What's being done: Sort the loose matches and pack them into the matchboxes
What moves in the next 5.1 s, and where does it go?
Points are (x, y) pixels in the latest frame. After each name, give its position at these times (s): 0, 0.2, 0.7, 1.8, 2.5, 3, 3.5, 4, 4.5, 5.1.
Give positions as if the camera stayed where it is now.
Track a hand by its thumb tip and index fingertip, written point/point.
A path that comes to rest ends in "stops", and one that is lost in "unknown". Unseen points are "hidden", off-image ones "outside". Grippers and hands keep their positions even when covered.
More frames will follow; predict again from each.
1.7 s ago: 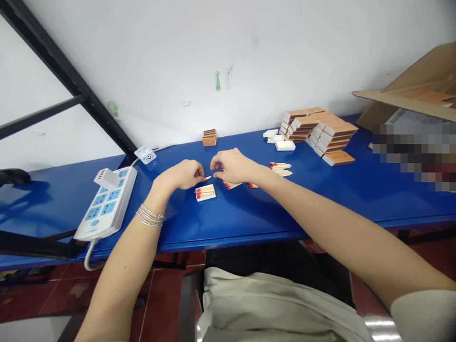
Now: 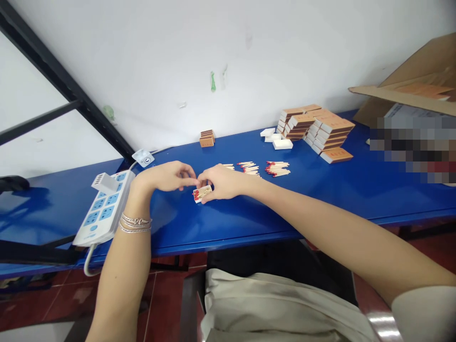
white matchbox tray with matches: (202, 194) (205, 189) (210, 187) (197, 198) (198, 198) (199, 193) (198, 189) (200, 189) (199, 188) (193, 194)
orange matchbox sleeve: (207, 133) (207, 133) (206, 133) (165, 197) (165, 197) (169, 200) (175, 206) (174, 210) (176, 206) (178, 206)
left hand: (199, 187)/(196, 184) (201, 159)/(199, 157) (211, 146)/(192, 133) (197, 207)/(188, 201) (198, 206)/(193, 195) (167, 206)/(175, 186) (178, 196)/(179, 203) (188, 211)/(180, 197) (189, 211)/(174, 193) (180, 212)/(174, 204)
right hand: (202, 203)/(200, 193) (202, 197)/(202, 190) (202, 202)/(197, 190) (202, 195)/(199, 198) (204, 194)/(202, 197) (200, 202)/(193, 192) (199, 198)/(191, 186) (201, 196)/(193, 185) (199, 195)/(196, 189) (197, 198)/(190, 194)

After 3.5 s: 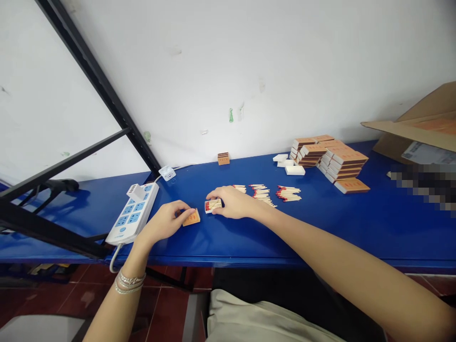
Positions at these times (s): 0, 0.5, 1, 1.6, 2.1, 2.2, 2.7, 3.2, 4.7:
white matchbox tray with matches: (213, 205) (215, 206) (214, 205) (209, 209) (210, 214) (211, 214) (207, 214) (207, 214) (210, 216)
left hand: (195, 209)/(194, 216) (202, 224)/(196, 210) (202, 223)/(191, 206) (195, 224)/(190, 215) (196, 224)/(193, 215) (197, 225)/(194, 215) (197, 225)/(193, 217) (198, 227)/(193, 217) (205, 226)/(201, 213)
right hand: (213, 213)/(206, 201) (214, 212)/(208, 201) (213, 211)/(210, 205) (210, 213)/(205, 208) (210, 221)/(205, 213) (210, 222)/(205, 214) (209, 218)/(207, 220) (207, 220)/(211, 219) (215, 223)/(206, 215)

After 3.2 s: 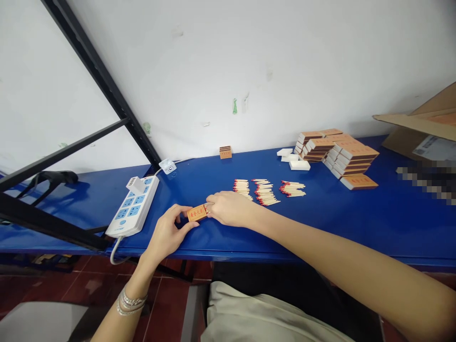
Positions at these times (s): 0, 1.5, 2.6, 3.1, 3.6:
orange matchbox sleeve: (197, 213) (198, 215) (205, 205) (227, 179) (366, 169)
left hand: (199, 221)/(194, 211) (206, 221)/(202, 207) (211, 209)/(207, 199) (232, 190)/(224, 171) (226, 171)/(221, 164)
right hand: (208, 214)/(212, 213) (216, 217)/(207, 209) (213, 212)/(211, 208) (241, 184)/(229, 174) (386, 177)/(374, 165)

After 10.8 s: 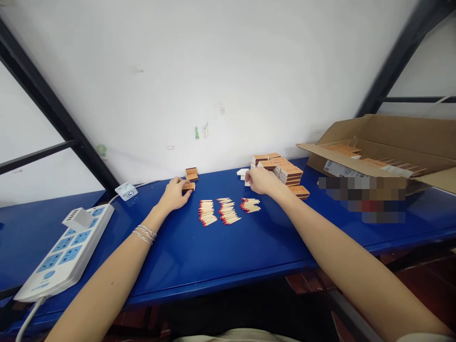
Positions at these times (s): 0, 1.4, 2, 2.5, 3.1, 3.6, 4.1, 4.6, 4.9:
white matchbox tray: (249, 181) (216, 240) stops
left hand: (191, 190)/(189, 183) (206, 214)/(205, 212) (205, 210)/(199, 215) (204, 207)/(199, 211) (200, 207)/(200, 212) (201, 208)/(204, 210) (201, 210)/(201, 215) (205, 211)/(202, 215) (198, 209)/(200, 212)
right hand: (255, 185)/(247, 182) (209, 217)/(209, 204) (209, 209)/(209, 208) (207, 206)/(211, 209) (212, 207)/(210, 206) (211, 206)/(214, 207) (208, 215)/(215, 215) (212, 208)/(214, 210) (211, 209)/(211, 209)

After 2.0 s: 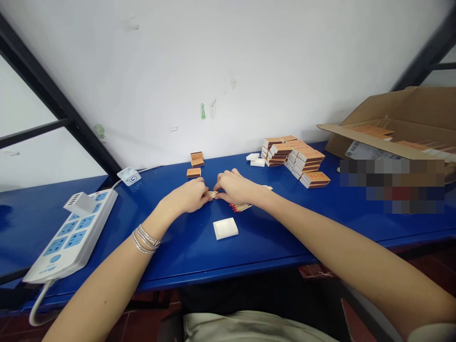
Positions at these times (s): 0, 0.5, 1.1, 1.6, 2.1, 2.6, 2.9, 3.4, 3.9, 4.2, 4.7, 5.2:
bunch of red-tipped matches: (212, 195) (211, 193) (213, 195) (215, 194) (215, 197) (214, 195) (213, 195) (215, 200) (216, 204) (229, 217) (224, 220) (223, 220)
left hand: (212, 197)/(205, 201) (211, 193)/(205, 198) (207, 193)/(207, 199) (208, 194)/(210, 196) (208, 196)/(208, 201) (212, 198)/(208, 201) (205, 195)/(207, 199) (207, 200)/(206, 202) (210, 206)/(205, 212) (221, 219)/(216, 222) (219, 223)/(213, 227) (222, 223)/(217, 223)
right hand: (216, 195)/(216, 194) (215, 192)/(218, 196) (220, 193)/(217, 192) (219, 193)/(221, 193) (215, 202)/(223, 201) (220, 194)/(221, 197) (219, 195)/(218, 195) (218, 203)/(222, 204) (220, 208)/(228, 211) (232, 222)/(242, 227) (224, 228)/(235, 227) (232, 222)/(230, 216)

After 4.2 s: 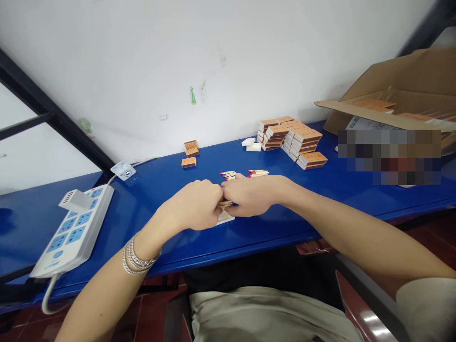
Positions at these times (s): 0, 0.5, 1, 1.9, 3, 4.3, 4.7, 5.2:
white matchbox tray: (225, 218) (225, 218) (225, 218) (225, 218) (217, 205) (200, 192) (204, 196) (205, 197)
bunch of red-tipped matches: (224, 204) (220, 208) (219, 208) (220, 207) (217, 202) (200, 189) (205, 193) (205, 193)
left hand: (216, 207)/(212, 210) (215, 211)/(210, 215) (218, 211)/(213, 211) (212, 217)/(213, 194) (222, 216)/(219, 193) (201, 197)/(201, 188) (207, 203)/(206, 192) (206, 195)/(205, 193)
right hand: (227, 209)/(238, 213) (220, 215)/(231, 213) (228, 209)/(226, 204) (231, 195)/(228, 194) (227, 203)/(225, 195) (210, 190)/(206, 188) (211, 188)/(210, 189) (212, 190)/(209, 191)

